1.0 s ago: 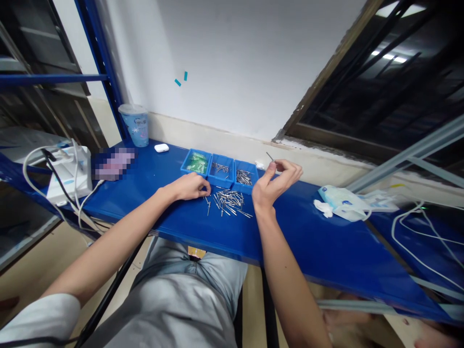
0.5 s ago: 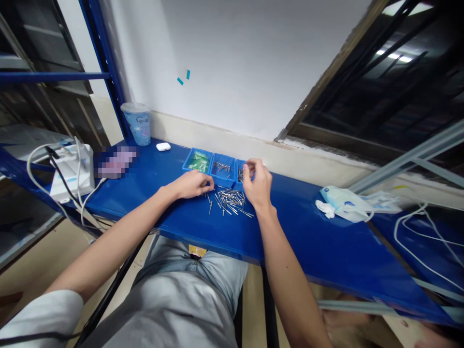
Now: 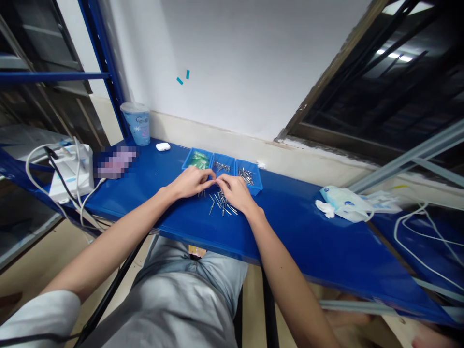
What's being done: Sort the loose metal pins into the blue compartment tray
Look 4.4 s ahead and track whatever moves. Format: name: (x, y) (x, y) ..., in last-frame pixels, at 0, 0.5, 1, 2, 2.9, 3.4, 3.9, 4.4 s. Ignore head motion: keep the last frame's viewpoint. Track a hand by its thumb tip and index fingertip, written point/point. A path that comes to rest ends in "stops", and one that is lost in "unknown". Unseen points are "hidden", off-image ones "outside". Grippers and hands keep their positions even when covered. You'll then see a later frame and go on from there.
thin metal pin: (216, 180) (216, 179) (216, 181) (214, 182) (214, 181) (214, 182) (235, 159) hidden
left hand: (215, 181)/(214, 181) (213, 181)/(211, 187) (211, 182)/(210, 187) (211, 184)/(206, 190) (212, 183)/(208, 190) (212, 183)/(210, 189) (212, 204)/(214, 202) (213, 202)/(214, 204)
right hand: (217, 180)/(216, 186) (219, 180)/(217, 179) (219, 179)/(218, 183) (215, 184)/(214, 183) (215, 182)/(214, 185) (214, 182)/(213, 185) (239, 163)/(237, 161) (225, 172)/(224, 176)

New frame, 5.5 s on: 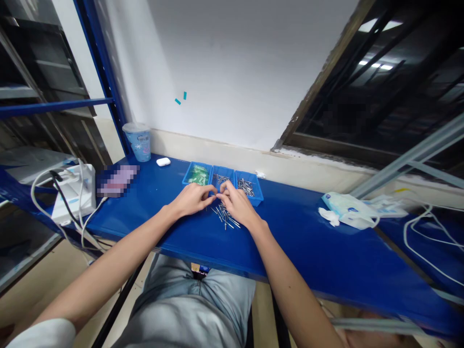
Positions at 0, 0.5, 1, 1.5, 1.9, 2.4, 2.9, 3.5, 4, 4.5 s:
thin metal pin: (217, 195) (217, 194) (217, 190) (217, 189) (218, 189) (219, 189) (219, 190) (270, 169) (279, 167) (261, 173)
left hand: (215, 198)/(215, 197) (214, 194)/(217, 196) (216, 191)/(216, 192) (215, 191)/(215, 194) (217, 190)/(214, 194) (215, 189)/(213, 193) (217, 191)/(215, 195) (216, 206)/(216, 208) (211, 207)/(213, 211) (213, 198)/(214, 199)
right hand: (218, 194)/(218, 193) (216, 196)/(214, 193) (219, 192)/(217, 193) (219, 192)/(216, 193) (222, 188)/(219, 192) (224, 188)/(222, 192) (220, 185)/(225, 199) (278, 174)/(271, 178) (283, 173)/(279, 173) (263, 176)/(255, 179)

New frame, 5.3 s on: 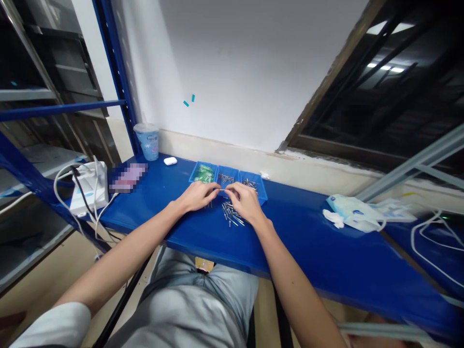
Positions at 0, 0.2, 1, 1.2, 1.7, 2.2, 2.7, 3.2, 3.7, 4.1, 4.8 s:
thin metal pin: (223, 190) (223, 190) (222, 191) (223, 190) (223, 190) (221, 191) (222, 190) (221, 192) (221, 192) (222, 193) (237, 179)
left hand: (219, 191)/(221, 192) (217, 192)/(220, 195) (218, 193)/(217, 198) (217, 193)/(217, 197) (218, 193)/(218, 197) (217, 192)/(219, 195) (217, 192)/(219, 195) (218, 193)/(219, 196) (218, 193)/(219, 196) (219, 193)/(219, 197) (198, 204)/(195, 203)
right hand: (227, 190)/(223, 192) (227, 190)/(224, 191) (225, 190)/(225, 190) (227, 190)/(226, 191) (226, 188)/(228, 196) (225, 191)/(223, 190) (224, 192)/(224, 192) (224, 193)/(223, 191) (223, 194)/(222, 192) (225, 193)/(222, 194) (240, 181)/(238, 180)

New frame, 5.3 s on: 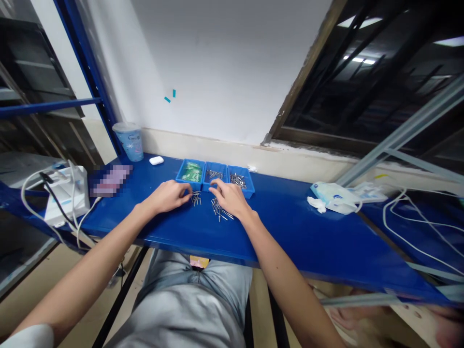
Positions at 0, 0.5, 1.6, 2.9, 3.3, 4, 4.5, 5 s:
thin metal pin: (193, 194) (212, 185) stops
left hand: (190, 195)/(190, 196) (208, 185)/(207, 186) (208, 189)/(211, 189) (207, 188)/(209, 192) stops

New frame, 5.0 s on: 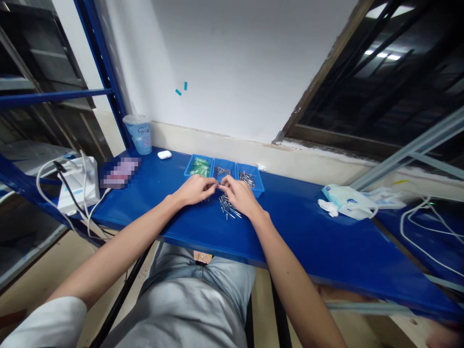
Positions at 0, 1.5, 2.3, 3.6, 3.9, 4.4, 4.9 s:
thin metal pin: hidden (211, 197) (216, 186) stops
left hand: (216, 187)/(217, 191) (208, 195)/(210, 197) (216, 189)/(216, 189) (214, 185)/(213, 191) (214, 188)/(212, 195) stops
right hand: (220, 186)/(219, 187) (212, 199)/(214, 200) (217, 187)/(217, 191) (220, 185)/(217, 187) (220, 184)/(221, 193) (218, 186)/(218, 188) (220, 184)/(218, 186)

